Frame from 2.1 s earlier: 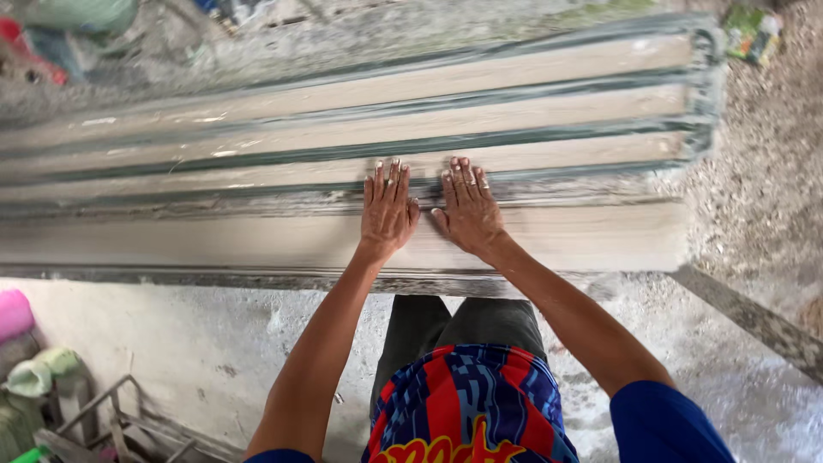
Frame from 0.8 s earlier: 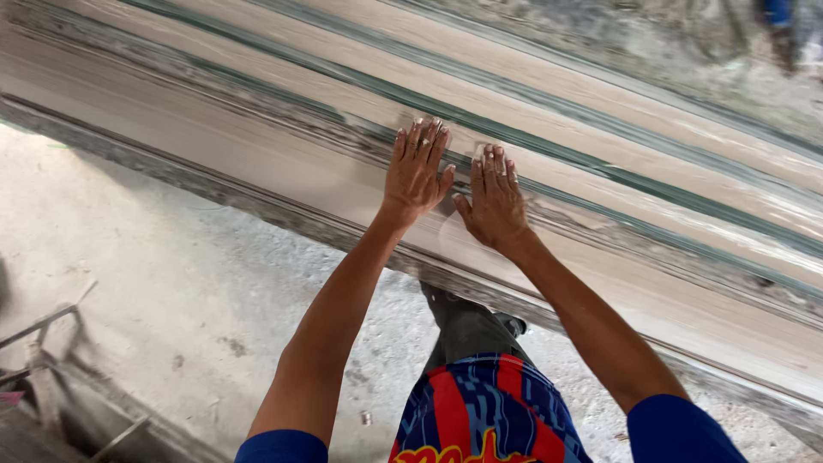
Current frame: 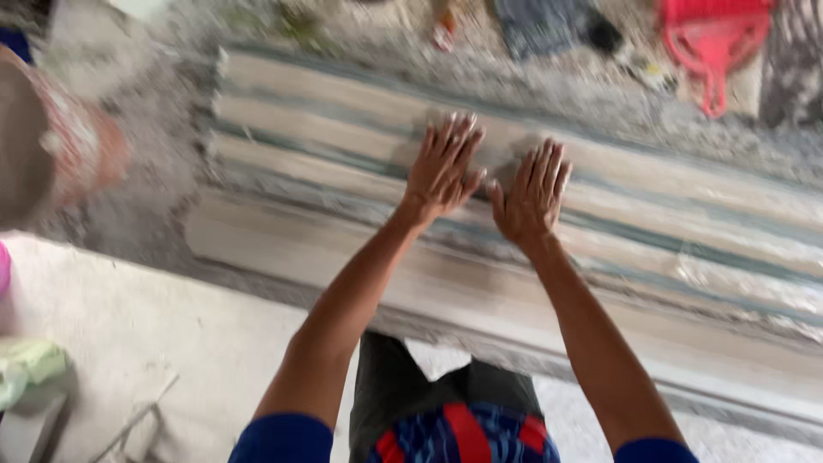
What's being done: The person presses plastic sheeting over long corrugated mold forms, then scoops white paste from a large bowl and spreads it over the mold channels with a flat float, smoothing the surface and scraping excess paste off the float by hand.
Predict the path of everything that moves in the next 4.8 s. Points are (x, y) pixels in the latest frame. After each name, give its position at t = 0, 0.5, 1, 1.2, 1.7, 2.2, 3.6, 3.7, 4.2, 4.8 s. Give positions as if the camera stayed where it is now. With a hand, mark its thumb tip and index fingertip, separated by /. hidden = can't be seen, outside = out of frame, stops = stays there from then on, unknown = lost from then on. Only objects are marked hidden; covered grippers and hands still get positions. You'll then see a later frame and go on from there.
left hand: (484, 168)/(480, 126) (317, 120)/(305, 80) (289, 148)/(287, 109) (260, 147)/(249, 109) (271, 201)/(252, 162) (419, 242)/(419, 204) (208, 249)/(192, 211) (196, 259)/(177, 222) (248, 230)/(255, 211) (218, 227)/(221, 202)
right hand: (493, 184)/(533, 150) (320, 147)/(353, 111) (312, 171)/(346, 140) (265, 183)/(291, 148) (461, 230)/(489, 198) (481, 258)/(520, 236) (232, 126)/(264, 95) (218, 118)/(246, 86) (273, 156)/(282, 121) (280, 140)/(270, 101)

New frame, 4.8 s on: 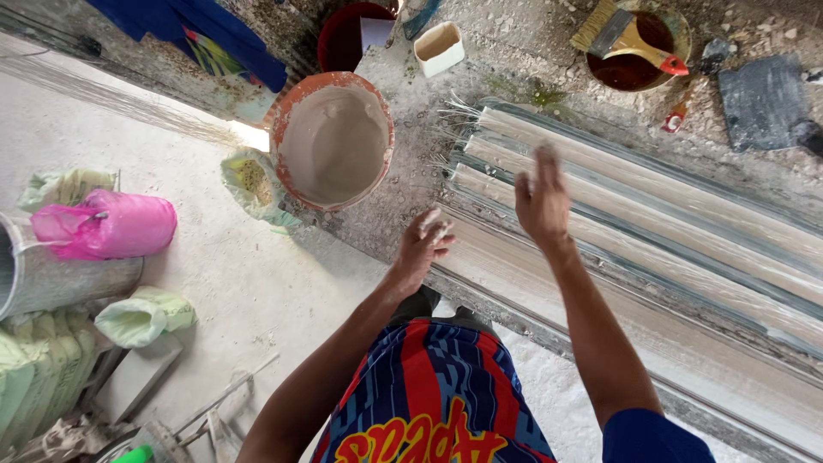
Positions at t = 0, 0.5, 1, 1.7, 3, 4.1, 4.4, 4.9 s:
white string loop: hidden hidden hidden hidden hidden hidden outside (325, 45)
white string loop: hidden hidden hidden hidden hidden hidden outside (264, 25)
white string loop: hidden hidden hidden hidden hidden hidden outside (279, 30)
left hand: (439, 226)/(435, 208) (374, 119)/(377, 106) outside outside outside outside outside outside
right hand: (537, 171)/(556, 142) (489, 171)/(510, 151) outside outside outside unknown

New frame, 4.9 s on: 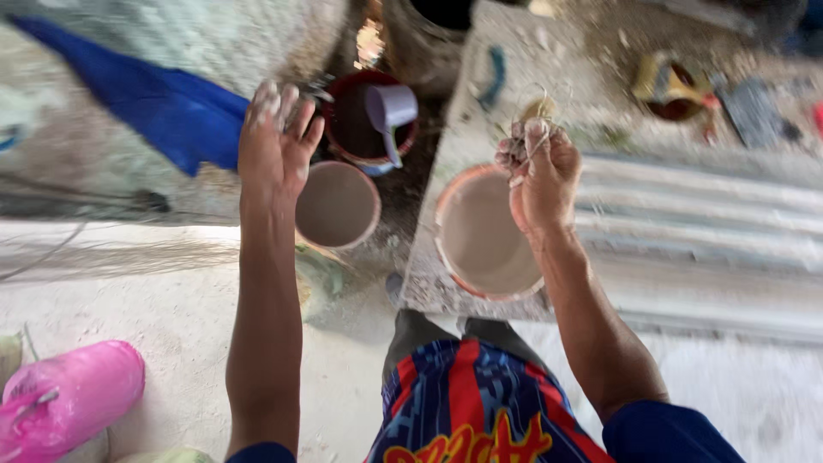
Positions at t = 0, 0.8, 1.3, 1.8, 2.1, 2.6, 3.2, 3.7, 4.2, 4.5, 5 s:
white string loop: (530, 139) (598, 275) (594, 280) (588, 272) (588, 261) (571, 202) (543, 173) (521, 178) (549, 172) stops
white string loop: (530, 139) (585, 295) (573, 280) (584, 280) stops
white string loop: (530, 139) (607, 284) (588, 280) (603, 271) stops
left hand: (270, 98)/(268, 85) (550, 287)/(544, 278) (531, 288)/(531, 280) (545, 273)/(536, 260) (578, 273)/(569, 274) (558, 204)/(551, 199) (539, 173)/(535, 172) (511, 183)/(507, 180) (534, 176)/(523, 173) (546, 180)/(523, 164) (543, 178)/(526, 161)
right hand: (537, 128)/(528, 133) (575, 296)/(583, 281) (586, 293)/(582, 286) (579, 284)/(573, 276) (572, 273)/(571, 274) (576, 204)/(565, 201) (547, 189)/(539, 166) (519, 186)/(519, 179) (555, 184)/(565, 184) (567, 184)/(570, 185) (558, 205)/(567, 186)

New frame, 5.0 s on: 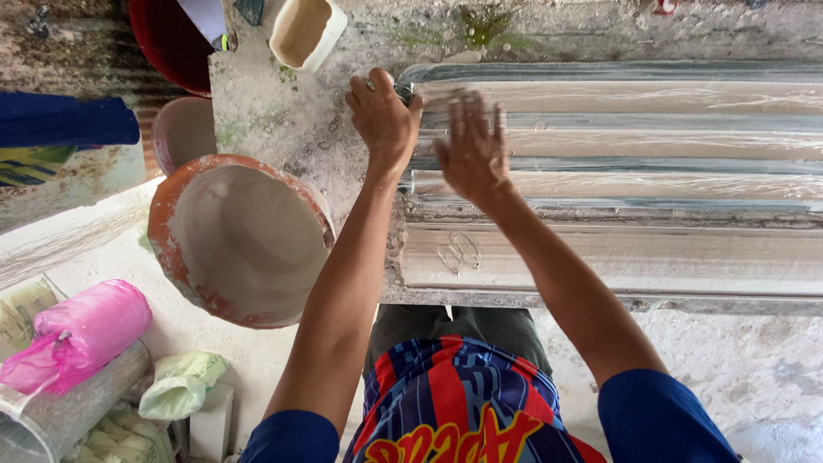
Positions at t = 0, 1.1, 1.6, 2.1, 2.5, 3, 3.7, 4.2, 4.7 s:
white string loop: (449, 256) (438, 242) (436, 177) (387, 137) (379, 140) (407, 135) (419, 136) (410, 133) (397, 143)
left hand: (419, 98)/(384, 77) (427, 235)/(423, 218) (429, 175)/(426, 159) (383, 126)/(385, 121) (386, 134)/(385, 129) (387, 137)/(384, 129) (423, 134)/(389, 124) (422, 132)/(390, 117) (416, 169)/(392, 150)
right hand: (439, 139)/(456, 103) (454, 249)/(450, 235) (449, 154)/(452, 159) (404, 123)/(409, 113) (406, 134)/(409, 118) (444, 126)/(451, 128) (482, 140)/(488, 129) (454, 179)/(463, 143) (493, 222)/(493, 220)

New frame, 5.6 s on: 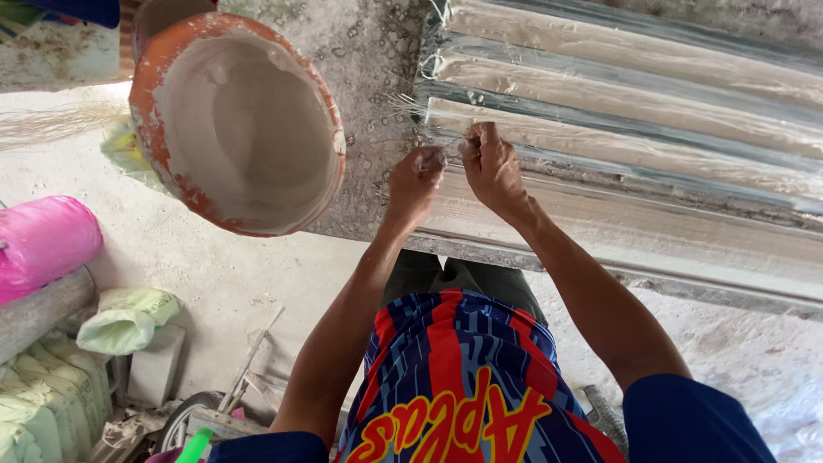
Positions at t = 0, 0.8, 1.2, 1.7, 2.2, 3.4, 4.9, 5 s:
white string loop: (453, 152) (402, 120) (412, 118) (426, 122) (421, 116) (420, 109) (412, 107) (412, 107)
left hand: (440, 164)/(439, 154) (399, 116)/(399, 107) (393, 125)/(391, 115) (427, 123)/(400, 106) (434, 118)/(400, 104) (433, 114)/(403, 95) (444, 164)/(429, 122) (442, 164)/(427, 120)
right hand: (467, 144)/(467, 142) (422, 119)/(428, 110) (430, 104)/(432, 101) (444, 126)/(452, 125) (466, 155)/(462, 135) (474, 174)/(498, 140) (523, 169)/(547, 135) (503, 163)/(521, 130)

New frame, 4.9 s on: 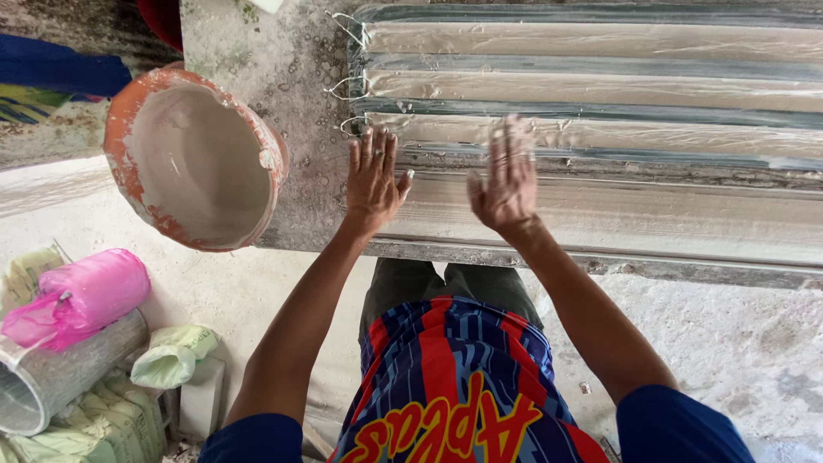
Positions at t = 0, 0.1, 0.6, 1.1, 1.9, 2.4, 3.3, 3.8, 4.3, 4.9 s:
flat dark plaster-stained float: hidden hidden hidden hidden outside outside (399, 23) (395, 23) (392, 20) (541, 14)
left hand: (410, 172)/(391, 135) (408, 172)/(389, 134) (415, 162)/(406, 148) (469, 143)/(465, 109) (552, 169)/(520, 112) (575, 134)/(563, 90) (453, 59)/(407, 29) (460, 40)/(413, 13) (451, 28)/(420, 4) (588, 22)/(554, 6)
right hand: (475, 164)/(496, 128) (455, 161)/(469, 128) (502, 156)/(506, 142) (580, 125)/(581, 116) outside outside outside/(415, 5) (456, 1)/(407, 6) (449, 1)/outside (600, 5)/outside

